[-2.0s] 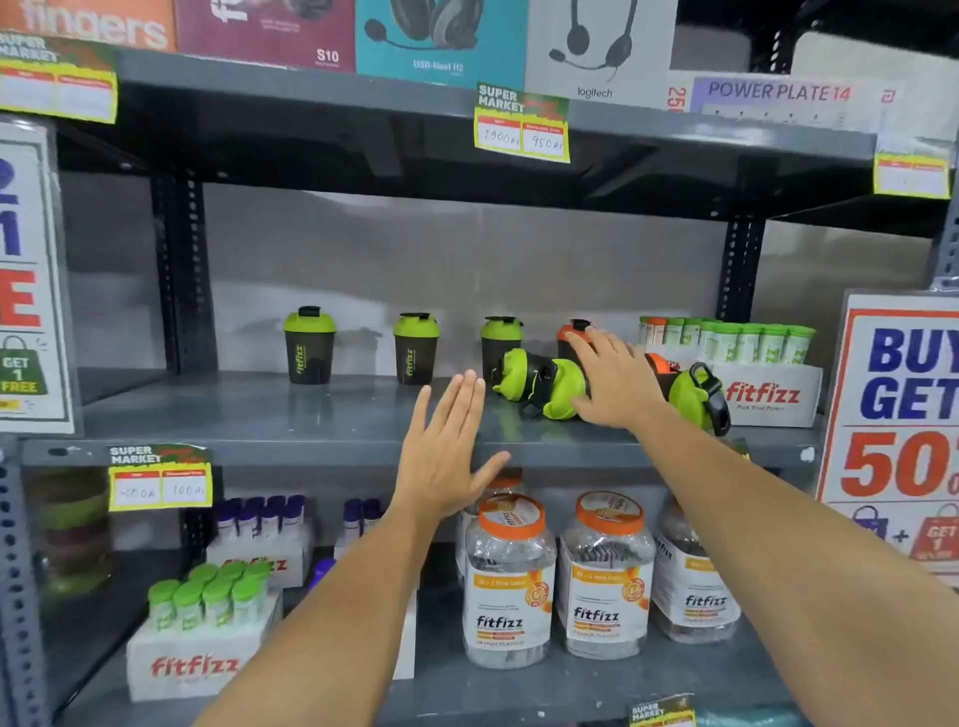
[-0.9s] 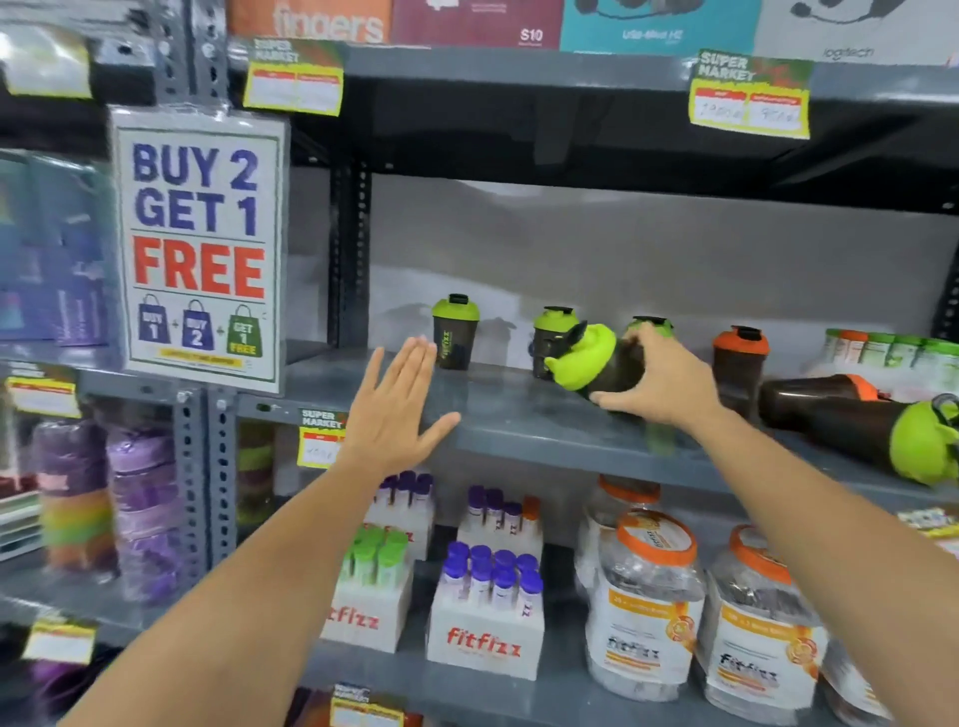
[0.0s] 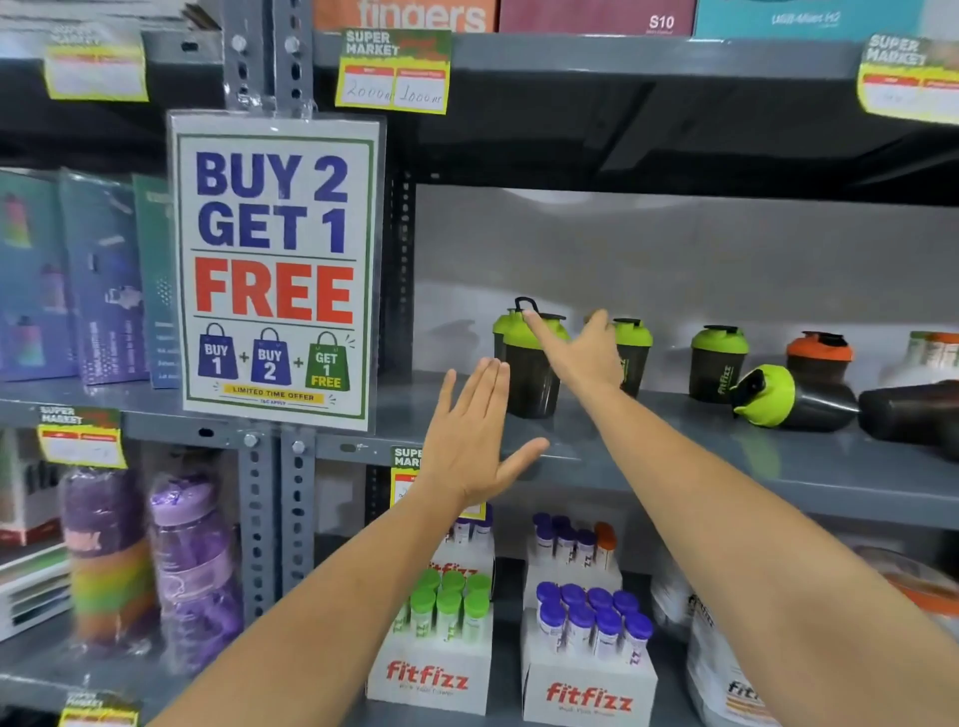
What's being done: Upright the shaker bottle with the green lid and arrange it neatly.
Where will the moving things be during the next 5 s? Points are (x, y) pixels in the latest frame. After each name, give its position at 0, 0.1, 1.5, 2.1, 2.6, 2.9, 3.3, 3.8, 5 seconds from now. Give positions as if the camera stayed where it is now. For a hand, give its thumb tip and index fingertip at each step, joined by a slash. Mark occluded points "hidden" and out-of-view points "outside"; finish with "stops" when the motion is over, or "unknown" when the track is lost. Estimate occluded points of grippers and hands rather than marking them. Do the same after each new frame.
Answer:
green-lidded black shaker bottle: (794, 400) (794, 400) (794, 400) (794, 397) (760, 375) (678, 358) (654, 372) stops
left hand: (542, 432)/(502, 364) (525, 428)/(483, 365) (496, 451)/(463, 408) (674, 466)/(633, 417) (671, 461)/(626, 412) (671, 461)/(623, 411) (672, 462)/(622, 413) (671, 463)/(623, 413) (779, 471)/(711, 422)
right hand: (524, 311)/(581, 322) (508, 305)/(567, 303) (515, 322)/(549, 305) (791, 425)/(799, 373) (732, 404)/(754, 358) (657, 348)/(676, 354) (654, 322)/(689, 325) (633, 328)/(653, 319) (855, 381)/(895, 365)

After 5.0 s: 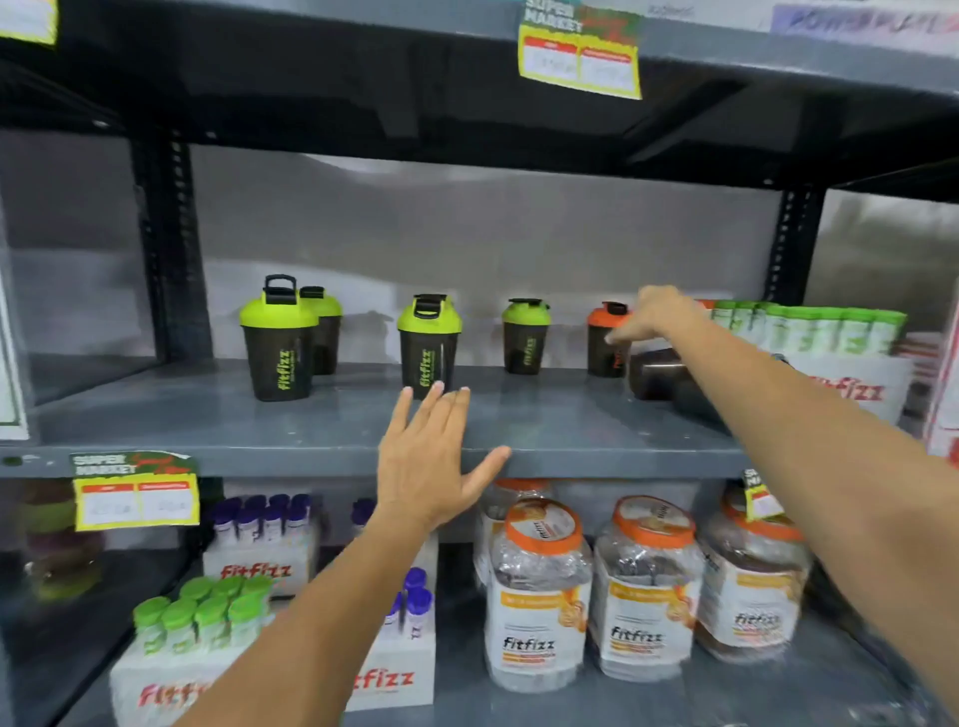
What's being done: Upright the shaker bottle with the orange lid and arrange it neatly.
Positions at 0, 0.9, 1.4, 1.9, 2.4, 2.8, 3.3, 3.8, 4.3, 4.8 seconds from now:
green-lidded black shaker bottle: (704, 399) (565, 352) (543, 357) (542, 354) stops
left hand: (499, 440)/(455, 395) (546, 433)/(495, 404) (545, 434)/(495, 401) (542, 443)/(499, 401) (542, 444)/(502, 402) (541, 444)/(501, 403) (542, 444)/(502, 409) (638, 439)/(585, 415) (635, 441)/(580, 419) (634, 441)/(580, 421)
right hand: (599, 347)/(638, 330) (562, 345)/(537, 346) (563, 353)/(508, 350) (521, 331)/(533, 304) (520, 328)/(543, 307) (524, 329)/(539, 309) (553, 312)/(558, 281) (664, 338)/(700, 351) (662, 341)/(702, 349) (662, 360)/(683, 347)

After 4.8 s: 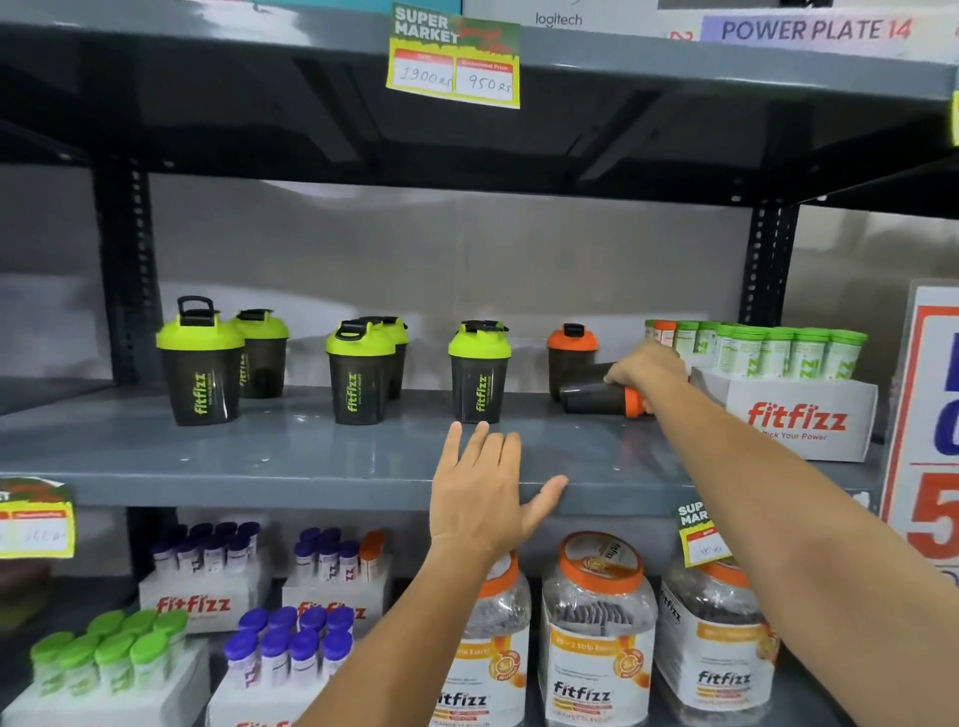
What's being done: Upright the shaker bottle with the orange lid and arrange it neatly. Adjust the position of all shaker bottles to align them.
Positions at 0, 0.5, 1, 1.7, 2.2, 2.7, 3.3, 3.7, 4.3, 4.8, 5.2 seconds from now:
orange-lidded black shaker bottle: (605, 393) (602, 376) (576, 375) (588, 380) stops
left hand: (553, 473)/(505, 450) (556, 472)/(506, 452) (554, 473)/(504, 451) (553, 472)/(505, 448) (553, 474)/(506, 447) (553, 475)/(510, 450) (566, 429)/(551, 412) (574, 421)/(569, 406) (505, 420)/(508, 430) (461, 418)/(460, 408) (467, 414)/(461, 400)
right hand: (611, 384)/(636, 371) (640, 347)/(629, 348) (601, 334)/(583, 334) (566, 370)/(601, 330) (567, 367)/(603, 330) (570, 376)/(616, 349) (611, 424)/(612, 401) (611, 423)/(602, 403) (614, 405)/(606, 413) (492, 418)/(500, 397) (496, 420)/(504, 399)

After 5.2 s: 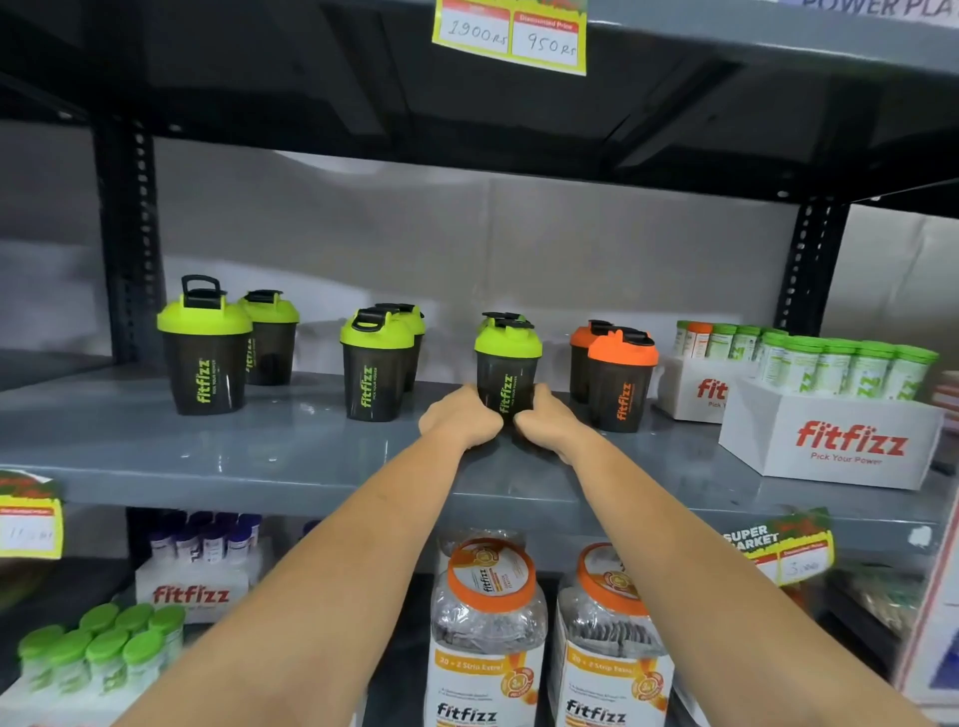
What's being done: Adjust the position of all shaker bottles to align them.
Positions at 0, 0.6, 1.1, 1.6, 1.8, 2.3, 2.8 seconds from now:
left hand: (488, 415)/(481, 399) (320, 417)/(309, 401) (341, 418)/(354, 378) (321, 416)/(331, 403) (186, 412)/(195, 420) (150, 407)/(178, 375) (149, 396)/(195, 367)
right hand: (518, 423)/(526, 399) (423, 404)/(430, 383) (390, 412)/(389, 392) (397, 404)/(394, 401) (350, 393)/(342, 402) (237, 327)/(266, 361) (251, 332)/(251, 379)

